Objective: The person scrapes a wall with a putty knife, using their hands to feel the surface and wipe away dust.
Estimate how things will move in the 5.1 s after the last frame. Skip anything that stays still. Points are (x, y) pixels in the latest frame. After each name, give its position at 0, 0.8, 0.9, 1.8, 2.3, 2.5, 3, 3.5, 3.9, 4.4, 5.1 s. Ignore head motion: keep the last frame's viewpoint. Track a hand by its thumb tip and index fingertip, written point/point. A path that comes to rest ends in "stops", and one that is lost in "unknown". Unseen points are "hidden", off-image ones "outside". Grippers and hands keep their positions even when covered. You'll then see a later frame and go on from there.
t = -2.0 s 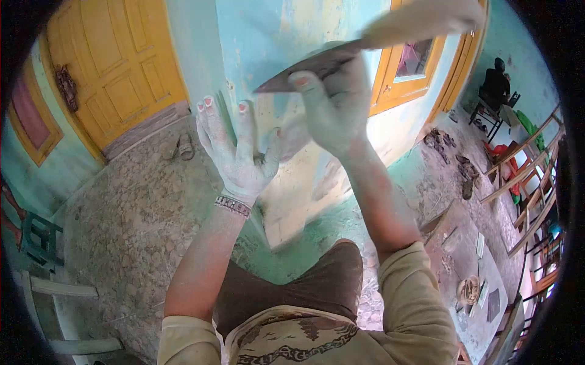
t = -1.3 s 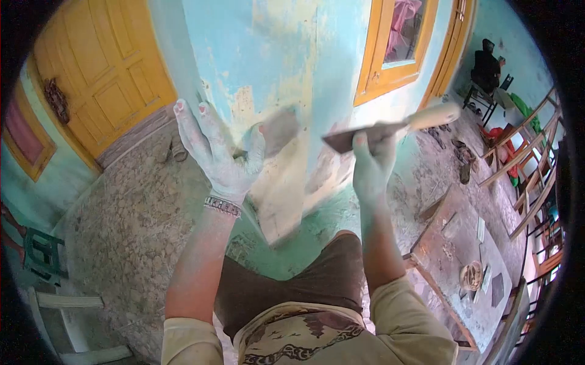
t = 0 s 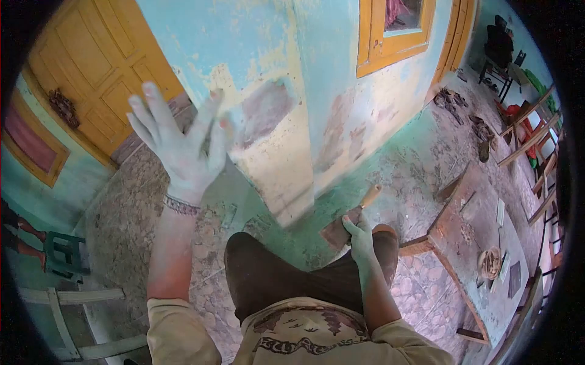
putty knife with wooden handle: (352, 216) (331, 228) (325, 221) (303, 130) (293, 126) (287, 128) (292, 132) (296, 138) (294, 138) (294, 134) (299, 134)
left hand: (218, 118)/(217, 89) (230, 130)/(189, 110) (231, 130)/(192, 110) (247, 125)/(196, 108) (236, 126)/(194, 109) (232, 128)/(196, 108) (230, 127)/(195, 108) (227, 127)/(194, 110) (225, 130)/(198, 109) unknown
right hand: (346, 218)/(346, 214) (315, 228)/(322, 221) (311, 219)/(316, 212) (281, 130)/(282, 114) (272, 130)/(271, 111) (268, 133)/(267, 113) (269, 134)/(270, 116) (271, 135)/(272, 120) (272, 140)/(276, 121) (273, 132)/(276, 114) (275, 131)/(278, 113)

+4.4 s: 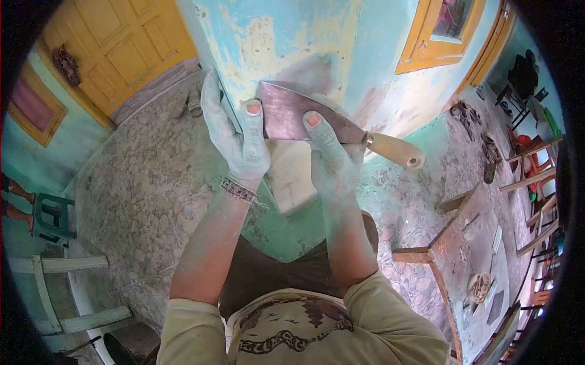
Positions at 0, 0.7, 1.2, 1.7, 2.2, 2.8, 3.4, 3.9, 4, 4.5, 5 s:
putty knife with wooden handle: (335, 125) (341, 126) (335, 122) (326, 116) (322, 108) (329, 108) (345, 109) (335, 106) (342, 103) (349, 96) (379, 168)
right hand: (312, 118)/(315, 96) (314, 117)/(318, 95) (309, 116)/(312, 95) (297, 115)/(300, 91) (288, 105)/(292, 80) (300, 103)/(307, 79) (316, 98)/(318, 77) (302, 94)/(308, 69) (310, 90)/(316, 66) (305, 79)/(316, 51) (376, 158)/(371, 139)

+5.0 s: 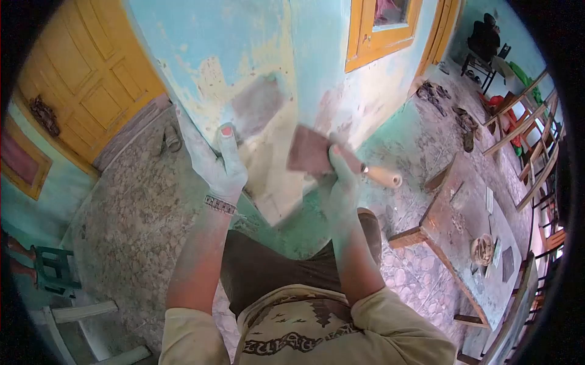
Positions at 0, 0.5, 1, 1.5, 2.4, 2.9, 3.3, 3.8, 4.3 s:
putty knife with wooden handle: (340, 161) (317, 238) (331, 233) (326, 238) (314, 214) (318, 194) (217, 209) (203, 197) (183, 199)
left hand: (227, 129)/(177, 112) (238, 117)/(172, 95) (253, 130)/(173, 91) (260, 142)/(177, 106) (232, 114)/(164, 93) (226, 140)/(176, 105) (191, 315)/(210, 259) (168, 322)/(183, 293) (162, 336)/(168, 304)
right hand: (335, 151)/(328, 137) (302, 233)/(295, 226) (319, 227)/(319, 218) (313, 234)/(313, 225) (298, 211)/(299, 205) (295, 199)/(298, 202) (205, 222)/(205, 201) (216, 205)/(231, 154) (197, 200)/(209, 148)

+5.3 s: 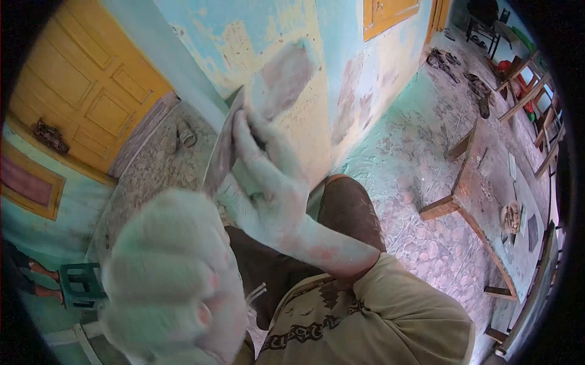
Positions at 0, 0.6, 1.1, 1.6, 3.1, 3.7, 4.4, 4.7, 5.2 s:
putty knife with wooden handle: (216, 173) (221, 160) (230, 182) (223, 189) (217, 174) (230, 167) (215, 146) (213, 105) (366, 53)
left hand: outside/(204, 329) outside/(206, 313) outside/(242, 351) outside/(218, 325) outside/(195, 314) outside/(226, 324) (98, 340)/(108, 266) unknown
right hand: (226, 174)/(241, 118) (234, 166)/(248, 115) (234, 181)/(245, 129) (231, 177)/(241, 130) (237, 166)/(239, 126) (237, 160)/(246, 115) (245, 180)/(259, 133) (218, 135)/(230, 73) (364, 47)/(361, 38)

